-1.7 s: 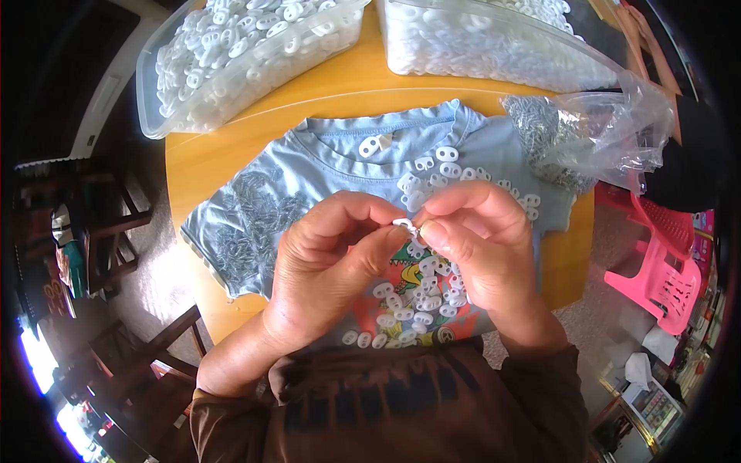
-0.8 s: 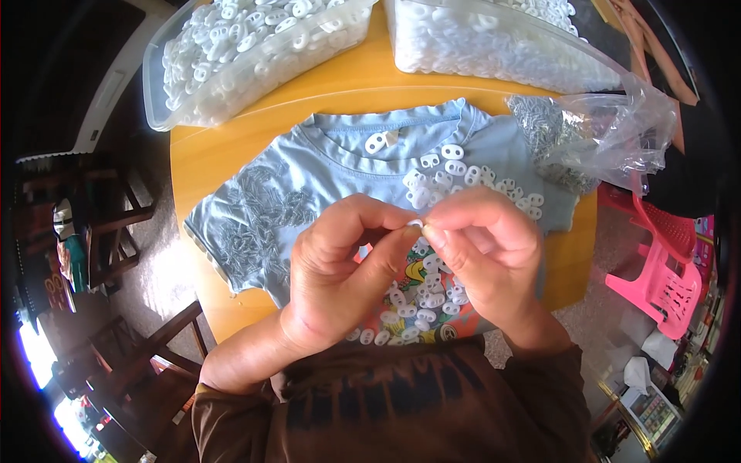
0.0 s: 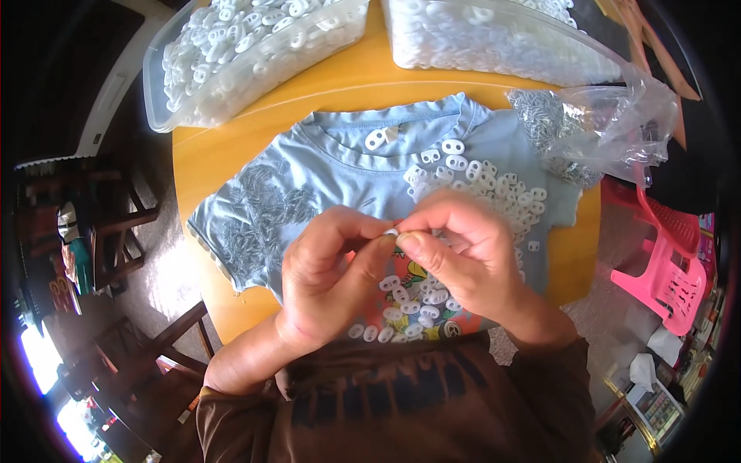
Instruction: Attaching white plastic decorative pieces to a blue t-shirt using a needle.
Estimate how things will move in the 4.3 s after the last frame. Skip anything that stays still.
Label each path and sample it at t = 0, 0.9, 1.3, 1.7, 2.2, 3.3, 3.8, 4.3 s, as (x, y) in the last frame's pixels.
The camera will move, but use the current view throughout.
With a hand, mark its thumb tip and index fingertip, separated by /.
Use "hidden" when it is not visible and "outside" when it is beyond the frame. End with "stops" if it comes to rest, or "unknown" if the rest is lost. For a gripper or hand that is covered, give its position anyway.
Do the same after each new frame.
small white two-hole cord lock insert: (391, 233) (346, 230) (341, 233) (339, 232) (321, 253) (354, 243) (356, 241) (363, 245)
white oval cord lock shell: (453, 147) (457, 150) (447, 148) (441, 186) (353, 231) (370, 232) (364, 237) (360, 240)
small metal spring: hidden (359, 229) (355, 230) (353, 230) (336, 251) (368, 241) stops
left hand: (387, 242)/(382, 233) (340, 237)/(336, 229) (333, 240)/(331, 234) (330, 241)/(330, 234) (315, 262)/(313, 253) (344, 250)/(346, 240) (345, 250)/(344, 238) (351, 256)/(351, 233)
right hand: (408, 240)/(407, 237) (465, 153)/(474, 148) (454, 155)/(460, 145) (456, 184)/(433, 151) (384, 226)/(358, 194) (390, 241)/(376, 214) (376, 245)/(367, 214) (379, 244)/(362, 213)

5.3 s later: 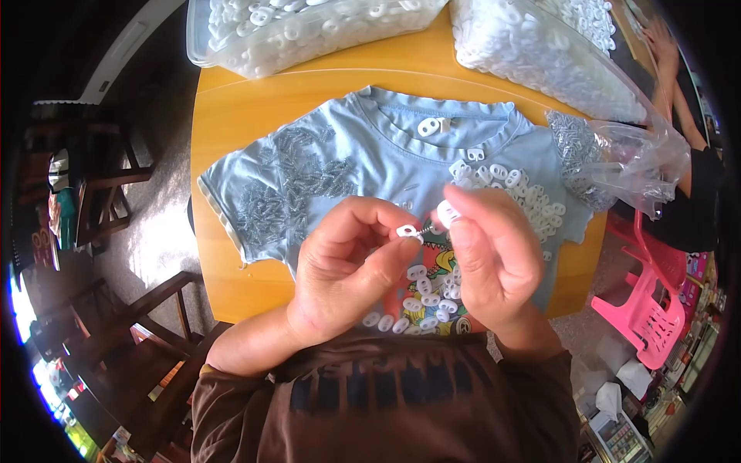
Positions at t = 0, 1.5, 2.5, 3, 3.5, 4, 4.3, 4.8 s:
small white two-hole cord lock insert: (409, 233) (409, 224) (413, 232) (414, 227) (417, 227) (420, 237) stops
white oval cord lock shell: (448, 214) (445, 211) (441, 216) (428, 222) (428, 214) (429, 225) stops
left hand: (405, 247)/(406, 224) (394, 227)/(409, 219) (403, 241)/(406, 241) (405, 238)/(410, 240) (399, 233)/(415, 230) (394, 240)/(417, 244) (408, 251)/(429, 243) (409, 259)/(409, 202)
right hand: (452, 223)/(452, 188) (452, 221)/(446, 190) (446, 224)/(443, 196) (437, 225)/(429, 202) (422, 244)/(427, 184) (422, 252)/(425, 194) (426, 258)/(428, 193) (423, 251)/(420, 197)

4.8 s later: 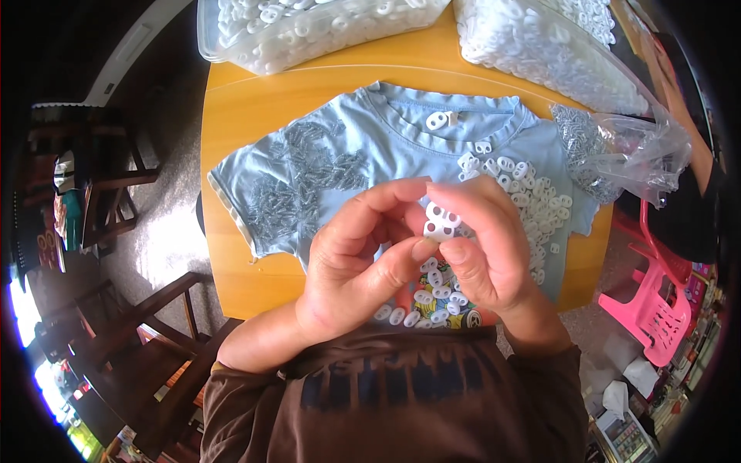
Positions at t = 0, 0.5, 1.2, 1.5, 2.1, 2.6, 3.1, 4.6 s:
small white two-hole cord lock insert: (438, 229) (441, 236) (448, 244) (451, 251) hidden hidden hidden hidden
white oval cord lock shell: (442, 215) (441, 222) (449, 234) (453, 242) (445, 258) (445, 254) (442, 234) hidden
left hand: (422, 248)/(421, 192) (428, 259)/(430, 203) (434, 262)/(435, 223) (439, 274)/(432, 231) (445, 280)/(434, 255) (433, 281)/(431, 242) (415, 251)/(425, 235) (522, 264)/(539, 207)
right hand: (437, 240)/(433, 185) (442, 249)/(431, 189) (456, 256)/(439, 203) (459, 264)/(439, 212) (457, 272)/(447, 236) (456, 274)/(438, 228) (438, 246)/(453, 195) outside

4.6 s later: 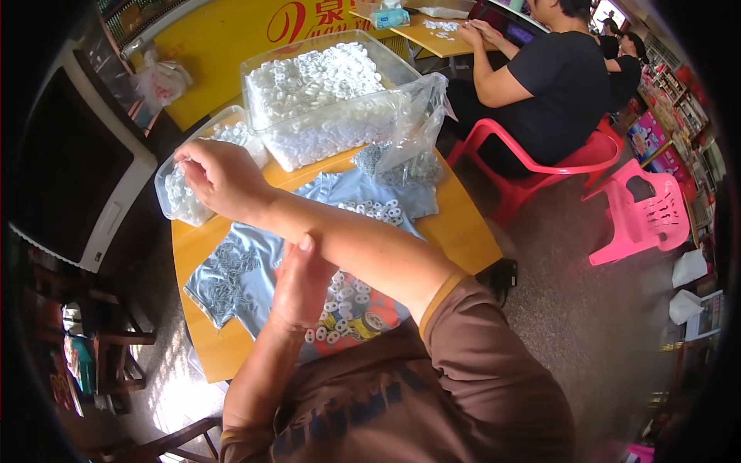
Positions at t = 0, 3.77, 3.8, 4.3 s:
left hand: (300, 239)/(324, 215) (180, 387)/(170, 382) (178, 391)/(168, 384) unknown
right hand: (186, 166)/(186, 160) (376, 460)/(355, 432) (373, 455)/(352, 427) (358, 308)/(350, 304)

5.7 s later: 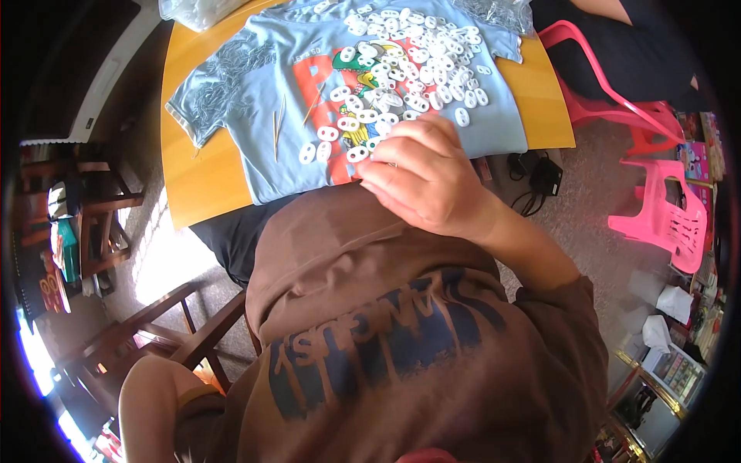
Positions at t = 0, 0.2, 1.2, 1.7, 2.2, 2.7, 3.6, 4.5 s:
left hand: (110, 462)/(112, 461) outside/(153, 461) (319, 132)/(314, 120) (287, 109)/(285, 96) (308, 57)/(311, 41) (313, 50)/(317, 38) (351, 61)/(368, 28) (411, 18)/(421, 11)
right hand: (381, 177)/(380, 168) (365, 158)/(361, 145) (360, 117)/(361, 109) (385, 89)/(381, 73) (380, 79)/(370, 55) (379, 57)/(375, 37) (381, 79)/(385, 74) (375, 90)/(381, 76)

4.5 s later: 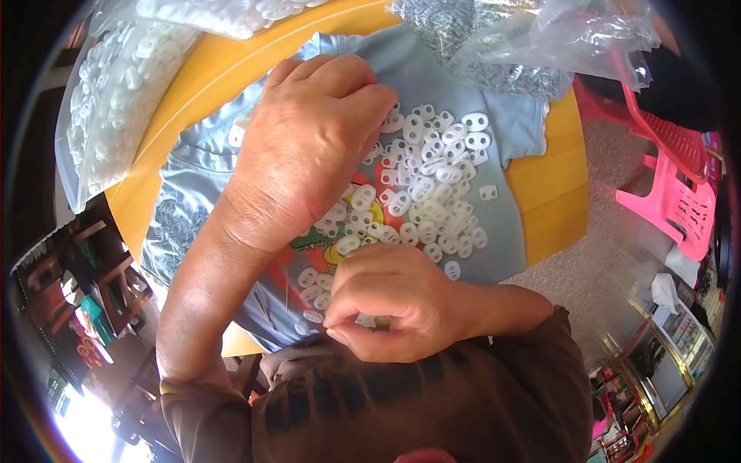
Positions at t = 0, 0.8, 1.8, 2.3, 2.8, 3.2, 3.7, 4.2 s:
small white two-hole cord lock insert: hidden (366, 251) (327, 305) (330, 291) (326, 284) (322, 285) (311, 282) (302, 295)
left hand: (367, 116)/(383, 97) (341, 261)/(344, 235) (320, 305)/(310, 297) (321, 298)/(315, 283) (309, 290)/(315, 269) (320, 304)/(318, 278) (311, 300)/(311, 276) (298, 310)/(293, 275)
right hand: (340, 324)/(341, 321) (386, 261)/(385, 256) (347, 302)/(344, 298) (347, 291)/(342, 286) (347, 286)/(339, 276) (341, 286)/(338, 281) (327, 292)/(323, 283) (334, 295)/(315, 283)

